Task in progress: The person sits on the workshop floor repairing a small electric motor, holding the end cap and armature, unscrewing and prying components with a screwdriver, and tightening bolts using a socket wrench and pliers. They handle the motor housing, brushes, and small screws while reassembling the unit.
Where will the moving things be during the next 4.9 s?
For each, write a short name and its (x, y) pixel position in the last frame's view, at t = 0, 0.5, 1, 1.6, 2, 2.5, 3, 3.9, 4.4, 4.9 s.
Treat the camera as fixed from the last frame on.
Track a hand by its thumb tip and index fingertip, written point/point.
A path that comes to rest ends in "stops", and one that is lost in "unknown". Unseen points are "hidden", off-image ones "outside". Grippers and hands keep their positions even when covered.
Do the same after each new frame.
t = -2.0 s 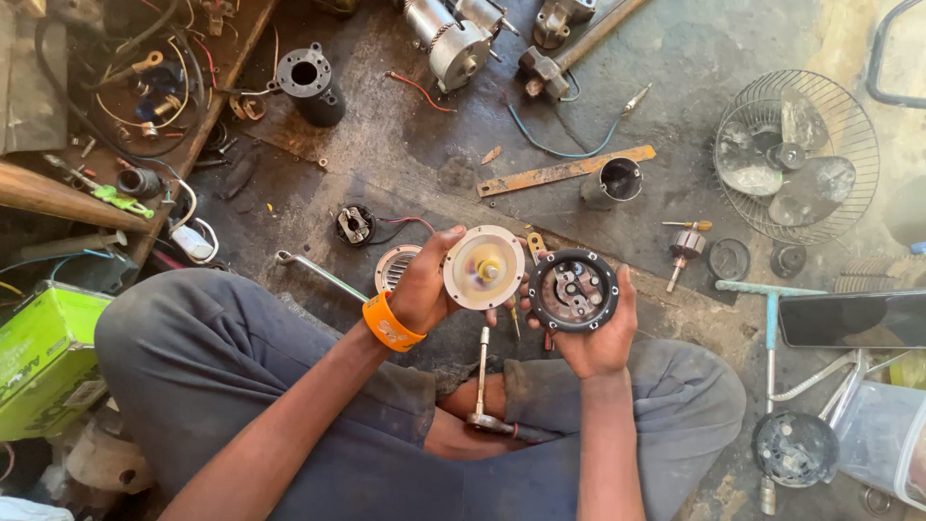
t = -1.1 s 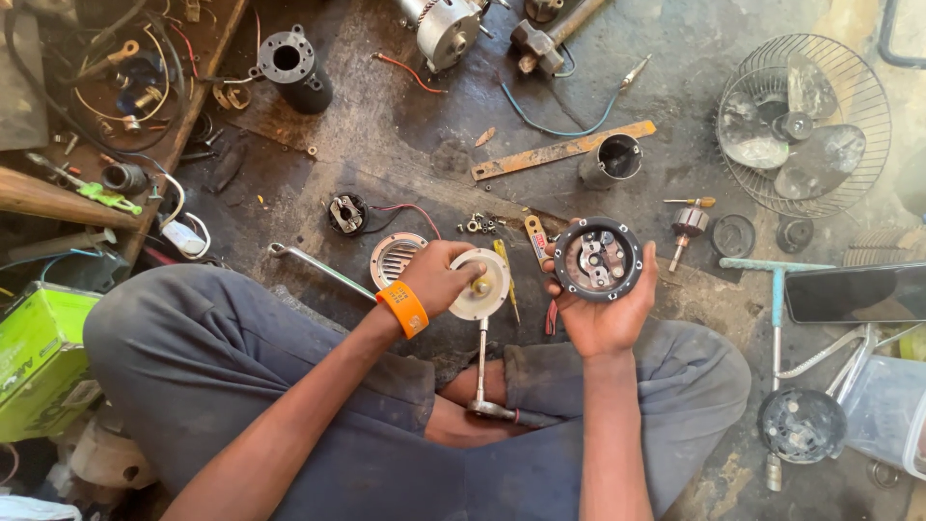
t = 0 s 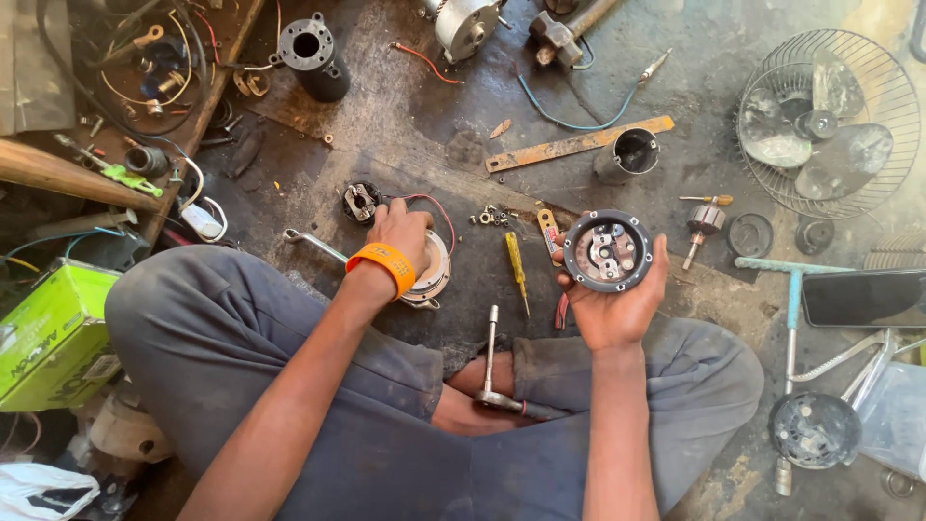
black round housing with metal contacts: (608, 252) (585, 251) (545, 261) (527, 269) (510, 275) (548, 295) (554, 306) stops
left hand: (420, 244)/(429, 225) (464, 233)/(457, 219) (506, 235)/(508, 241) (518, 257)/(503, 239) (511, 260)/(507, 239) (508, 270)/(529, 258) (512, 277)/(536, 263) (515, 285)/(538, 269) (515, 296)/(539, 277) (516, 295)/(540, 276)
right hand: (667, 238)/(592, 214) (639, 232)/(571, 220) (596, 239)/(550, 233) (571, 249)/(534, 245) (549, 259)/(518, 250) (594, 259)/(542, 262) (605, 271)/(562, 261) (626, 289)/(552, 287) (630, 310)/(554, 294) (618, 289)/(545, 281)

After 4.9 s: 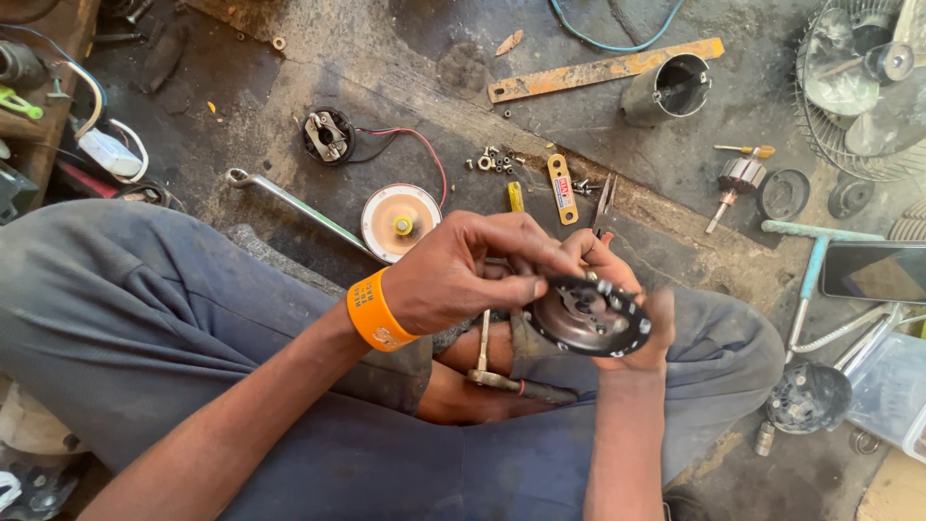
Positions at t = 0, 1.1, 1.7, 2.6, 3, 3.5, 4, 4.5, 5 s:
black round housing with metal contacts: (587, 316) (573, 298) (581, 315) (554, 304) (563, 309) (576, 314) (545, 271) (538, 262) (500, 230)
left hand: (539, 294)/(575, 273) (542, 273)/(568, 244) (557, 308)/(585, 257) (545, 305)/(563, 256) (555, 307)/(576, 265) (565, 306)/(589, 270) (541, 268)/(537, 222) (528, 240)/(531, 223) (489, 190)/(506, 181)
right hand: (676, 295)/(569, 265) (583, 241)/(546, 246) (581, 246)/(553, 235) (584, 231)/(567, 231) (605, 244)/(528, 240) (625, 257)/(538, 264) (602, 213)/(545, 220) (586, 210)/(544, 211) (557, 232)/(534, 209)

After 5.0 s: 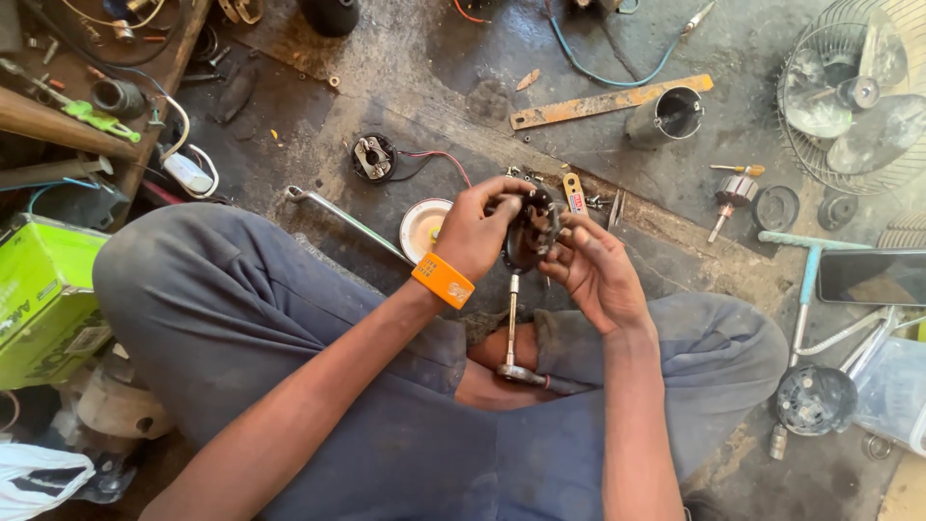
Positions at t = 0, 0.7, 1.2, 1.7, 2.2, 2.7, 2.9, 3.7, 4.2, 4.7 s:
black round housing with metal contacts: (530, 232) (528, 238) (523, 233) (526, 230) (496, 199) (506, 209) (504, 207) (496, 189) (504, 190) (502, 194)
red-handled needle-nose pliers: (616, 214) (616, 214) (616, 214) (616, 214) (616, 214) (605, 251) (638, 235) (561, 202) (573, 202) (568, 209)
left hand: (520, 196)/(534, 190) (533, 189)/(530, 209) (535, 210)/(536, 196) (542, 206)/(535, 191) (507, 168)/(504, 168) (510, 156)/(517, 164) (508, 158)/(515, 159) (502, 154)/(495, 146) (506, 158)/(502, 150) (500, 156)/(505, 156)
right hand: (579, 232)/(558, 213) (585, 233)/(560, 216) (580, 230)/(563, 221) (563, 242)/(560, 218) (653, 220)/(646, 208) (588, 262)/(634, 248) (635, 232)/(622, 225) (567, 253)/(566, 195) (575, 249)/(572, 186) (548, 249)/(563, 198)

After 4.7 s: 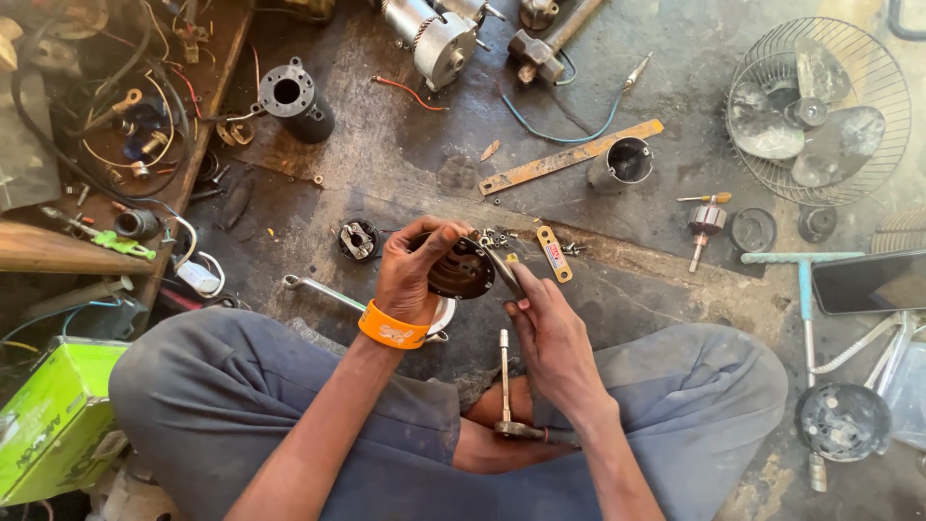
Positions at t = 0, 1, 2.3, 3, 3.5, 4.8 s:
black round housing with metal contacts: (457, 266) (468, 272) (478, 273) stops
red-handled needle-nose pliers: (506, 276) (556, 272) (553, 272) (565, 267) stops
left hand: (448, 234)/(456, 232) (467, 246)/(468, 246) (493, 268)/(483, 245) (492, 258)/(484, 242) (471, 243)/(478, 238) (485, 263)/(487, 245)
right hand: (510, 308)/(514, 261) (536, 303)/(533, 254) (516, 304)/(519, 247) (529, 297)/(525, 246) (529, 296)/(531, 239) (538, 305)/(530, 251)

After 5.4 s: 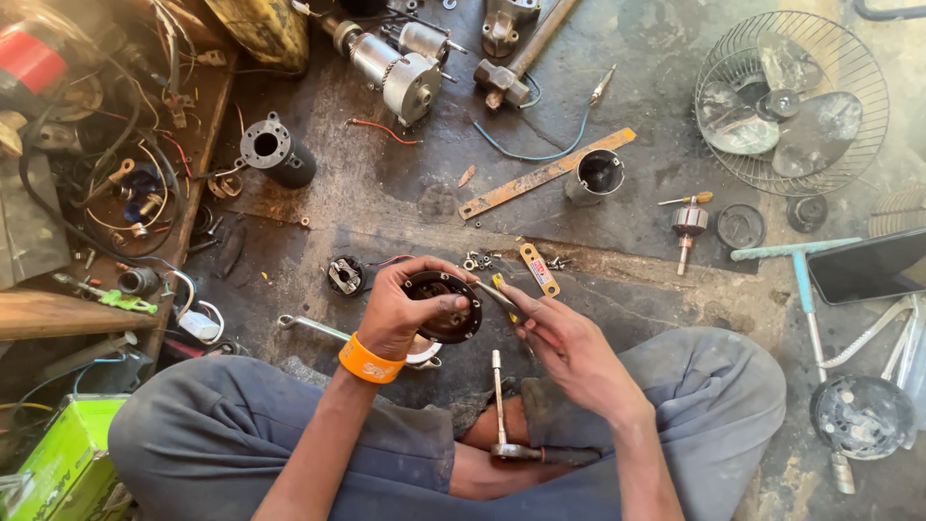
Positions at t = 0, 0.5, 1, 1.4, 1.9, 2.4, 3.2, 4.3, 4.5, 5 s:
black round housing with metal contacts: (443, 305) (441, 313) (439, 311) (441, 310) (442, 307) (438, 303) (428, 295) (461, 308) (456, 305) (459, 322)
red-handled needle-nose pliers: (505, 301) (508, 309) (502, 310) (503, 311) (502, 306) (497, 302) (596, 284) (571, 294) (571, 294) (591, 283)
left hand: (461, 304)/(462, 281) (459, 309)/(465, 290) (455, 306)/(465, 287) (460, 309)/(467, 287) (461, 304)/(466, 285) (458, 295)/(458, 278) (412, 252)/(430, 255) (441, 271)/(468, 281) (440, 266)/(455, 273) (429, 267)/(454, 280)
right hand: (526, 338)/(502, 282) (533, 341)/(508, 285) (527, 344)/(502, 289) (524, 343)/(501, 289) (526, 340)/(499, 286) (527, 332)/(496, 283) (594, 311)/(613, 261) (490, 312)/(496, 285) (569, 281)/(584, 255) (580, 322)/(619, 274)

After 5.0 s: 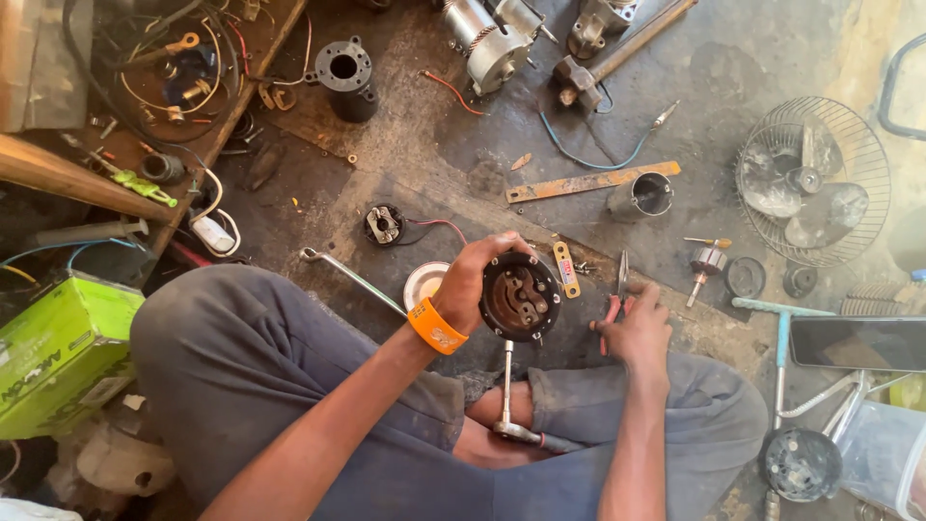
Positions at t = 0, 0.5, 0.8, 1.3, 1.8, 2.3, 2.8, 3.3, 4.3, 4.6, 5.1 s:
black round housing with metal contacts: (519, 297) (512, 266) (498, 248) (507, 267) (506, 277) (500, 282) (500, 285) (495, 284) (492, 274) (490, 272) (499, 262)
red-handled needle-nose pliers: (619, 294) (654, 283) (600, 271) (542, 304) (558, 297) (572, 304) (561, 307) (557, 307) (532, 296) (530, 296) (543, 287)
left hand: (503, 236)/(524, 255) (492, 233)/(511, 232) (497, 264)/(503, 226) (501, 262)/(515, 238) (509, 273)/(521, 250) (508, 270)/(509, 259) (510, 281)/(509, 260) (505, 283)/(503, 257) (498, 268)/(500, 242) (497, 267)/(498, 240) (501, 262)/(503, 234)
right hand: (593, 327)/(641, 292) (663, 284)/(651, 281) (601, 298)/(585, 267) (559, 331)/(538, 299) (560, 342)/(541, 305) (576, 342)/(561, 291) (570, 342)/(554, 292) (565, 341)/(549, 290) (533, 333)/(524, 296) (529, 328)/(521, 294) (540, 310)/(528, 300)

